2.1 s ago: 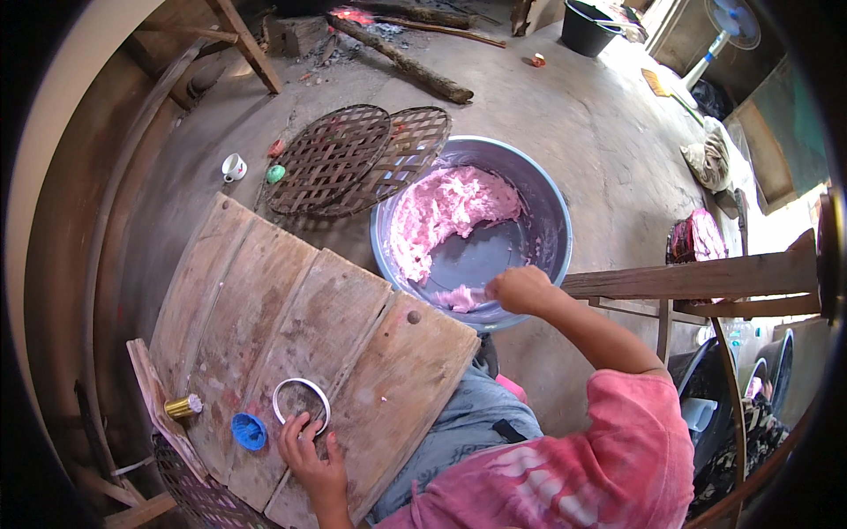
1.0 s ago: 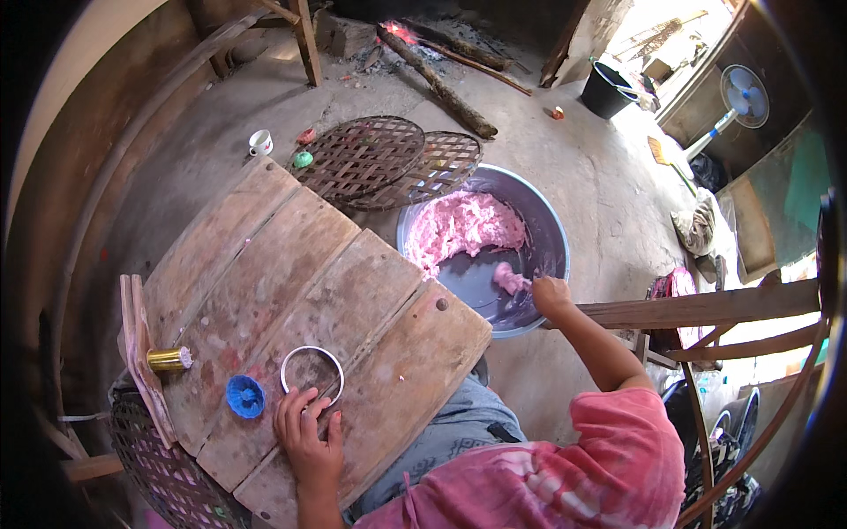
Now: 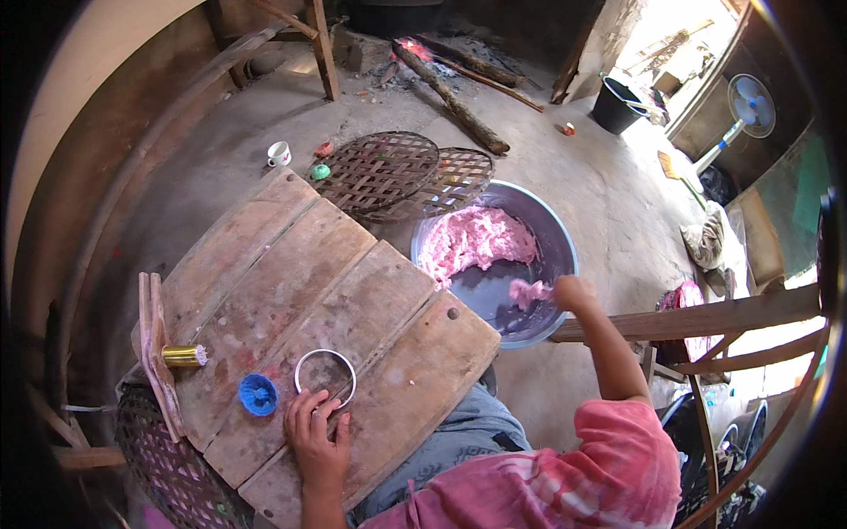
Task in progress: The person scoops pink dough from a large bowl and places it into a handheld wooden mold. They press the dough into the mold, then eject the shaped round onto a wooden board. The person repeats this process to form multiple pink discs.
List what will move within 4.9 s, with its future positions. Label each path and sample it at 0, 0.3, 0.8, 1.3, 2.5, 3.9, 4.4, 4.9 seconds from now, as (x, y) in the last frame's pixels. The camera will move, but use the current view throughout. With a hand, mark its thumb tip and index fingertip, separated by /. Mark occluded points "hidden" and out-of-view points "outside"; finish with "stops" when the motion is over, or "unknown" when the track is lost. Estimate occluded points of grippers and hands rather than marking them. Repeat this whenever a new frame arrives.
metal spoon: (540, 291) (520, 251) (479, 261) hidden hidden hidden hidden hidden
white plastic ring: (324, 378) (324, 378) (324, 378) (324, 378) hidden hidden (351, 389) (355, 315)
small blue mold cup: (258, 394) (258, 394) (258, 394) (258, 394) hidden hidden (368, 367) (361, 305)
left hand: (347, 417)/(335, 407) (348, 414)/(336, 405) (350, 414)/(335, 409) (353, 472)/(337, 465) unknown
right hand: (555, 291)/(557, 291) (527, 258)/(524, 257) (488, 252)/(490, 244) (386, 212)/(378, 199) (251, 305)/(245, 303) (335, 324)/(319, 315) (370, 325)/(359, 319) (385, 352)/(365, 336)

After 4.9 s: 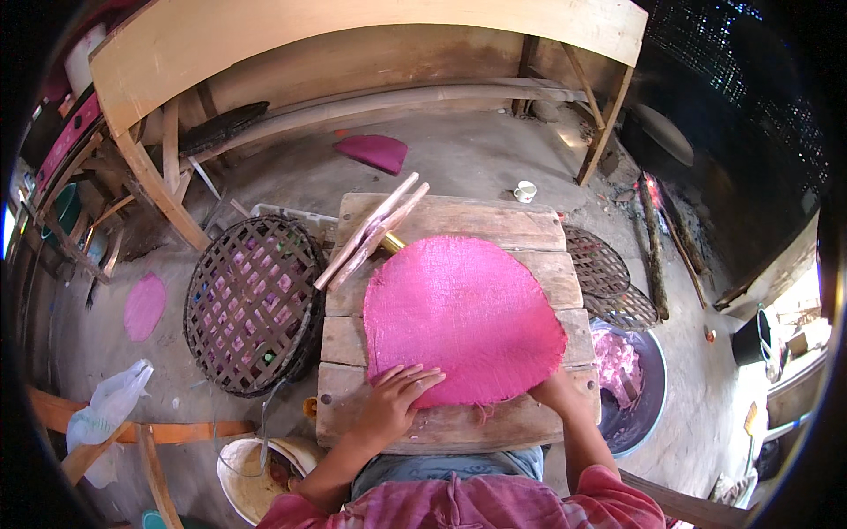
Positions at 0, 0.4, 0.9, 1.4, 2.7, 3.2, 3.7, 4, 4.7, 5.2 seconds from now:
white plastic ring: (544, 336) (573, 305) (533, 237) (541, 239) (541, 239) (541, 239) (541, 239) (540, 239) (397, 370) (397, 370)
small blue mold cup: (554, 333) (571, 305) (538, 232) (542, 240) stops
round pink mat: (463, 320) (488, 358) (446, 324) (433, 343) (464, 332) (510, 370) (467, 352) stops
wooden press handle with brass cylinder: (384, 238) (384, 238) (384, 238) (384, 238) (384, 238) (384, 238) (384, 238) (384, 238) (384, 238) (392, 264)
left hand: (420, 401)/(444, 373) (385, 356)/(389, 334) (369, 373)/(358, 346) (369, 408)/(361, 373) (437, 403)/(420, 367) (463, 447)/(464, 418) (400, 395)/(395, 373) (394, 368)/(391, 348) (350, 348)/(343, 333) (351, 346)/(316, 322)
right hand: (523, 377)/(521, 356) (579, 300)/(581, 297) (545, 234)/(550, 224) (654, 305)/(659, 307) (538, 326)/(543, 299) (590, 357)/(574, 338) (554, 283)/(554, 269) (545, 262)/(543, 259) (422, 256)/(407, 245) (436, 255)/(431, 224)

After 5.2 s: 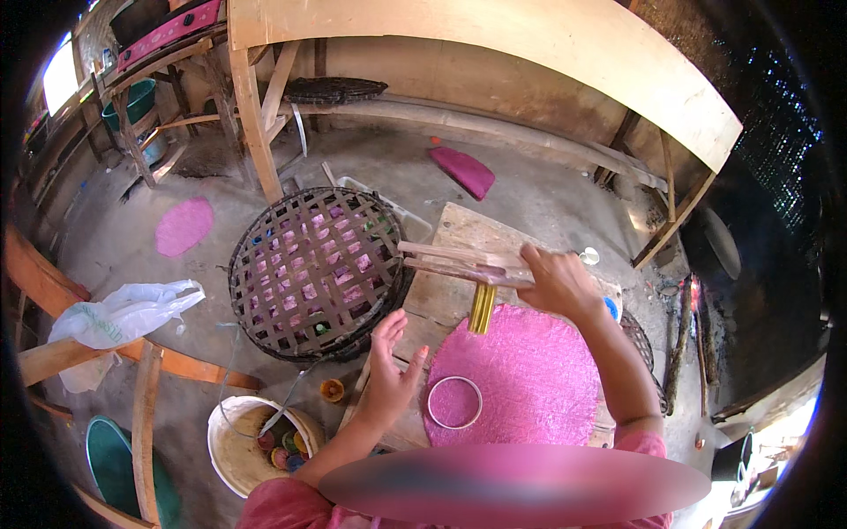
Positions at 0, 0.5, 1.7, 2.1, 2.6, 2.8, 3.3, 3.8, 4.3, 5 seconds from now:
metal spoon: (623, 462) (623, 462) (623, 462) (623, 462) (623, 462) (623, 462) (623, 462) (613, 451) (615, 449) (625, 483)
wooden press handle with brass cylinder: (484, 284) (587, 327) hidden (506, 451) (553, 342) (481, 286) (586, 247) (553, 262) (559, 243) (551, 277)
wooden press handle with white plunger: (474, 257) (601, 288) (493, 359) (479, 425) (662, 345) (710, 398) (615, 317) (548, 322) (554, 311) hidden
left hand: (426, 347)/(398, 313) (493, 487)/(520, 450) (520, 423)/(524, 385) (519, 441)/(513, 448) (535, 382)/(541, 370) (505, 318)/(505, 307) (607, 249)/(600, 250) (567, 267)/(566, 242) (578, 246)/(571, 246) (571, 282)/(575, 275)
right hand: (523, 290)/(529, 260) (584, 358)/(604, 339) (538, 422)/(549, 397) (559, 396)/(535, 377) (652, 337)/(667, 310) (749, 338)/(752, 332) (627, 374)/(604, 367) (603, 460)/(600, 461) (602, 457)/(618, 449) (620, 487)/(617, 479)

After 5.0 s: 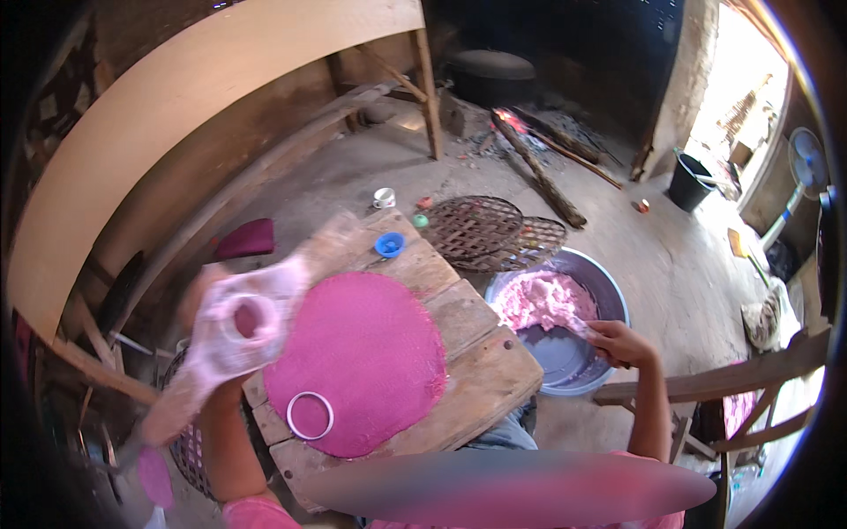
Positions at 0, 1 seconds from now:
metal spoon: (586, 329) (278, 386)
wooden press handle with brass cylinder: (245, 321) (263, 356)
left hand: (266, 303)/(261, 298) (286, 345)/(259, 334)
right hand: (584, 337)/(576, 332) (394, 341)/(347, 327)

